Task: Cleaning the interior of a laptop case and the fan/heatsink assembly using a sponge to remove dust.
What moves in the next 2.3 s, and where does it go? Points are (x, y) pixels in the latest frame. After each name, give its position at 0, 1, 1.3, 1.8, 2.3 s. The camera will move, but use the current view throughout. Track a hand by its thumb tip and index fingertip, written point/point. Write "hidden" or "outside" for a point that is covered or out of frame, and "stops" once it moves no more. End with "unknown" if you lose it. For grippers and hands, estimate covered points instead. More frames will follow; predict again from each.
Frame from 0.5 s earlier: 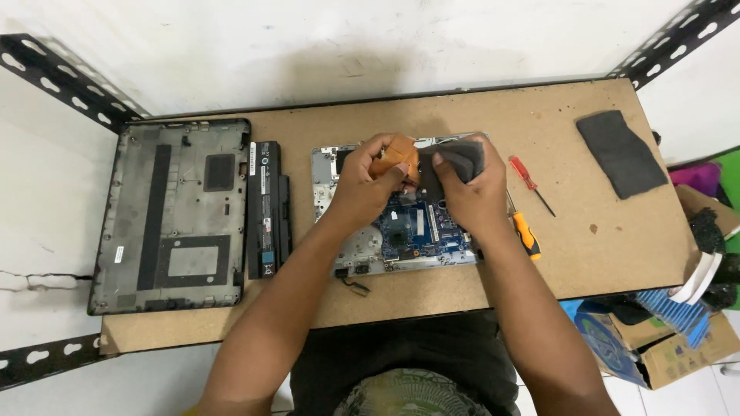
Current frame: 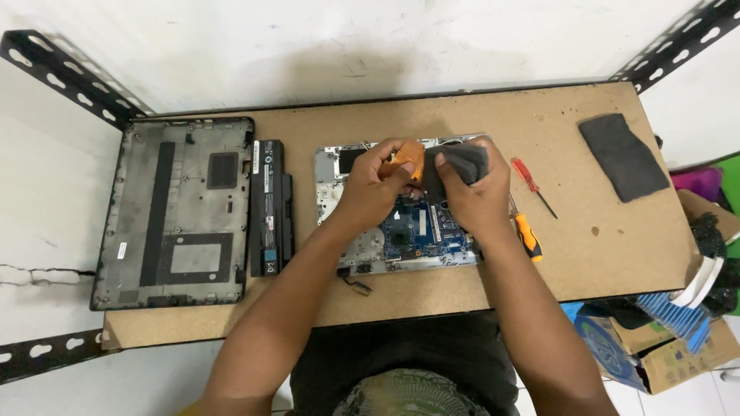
copper fan and heatsink assembly: (412, 161) (412, 157) (409, 150) (416, 159) (412, 146)
dark gray sponge: (456, 165) (465, 147) (484, 139) (462, 149) (461, 154)
left hand: (411, 165)/(420, 146) (399, 150)/(399, 137) (393, 150)/(391, 135) (407, 162)/(400, 159) (407, 161)/(389, 121)
right hand: (441, 156)/(450, 158) (447, 151)/(448, 137) (485, 126)/(467, 135) (459, 143)/(429, 158) (440, 160)/(455, 140)

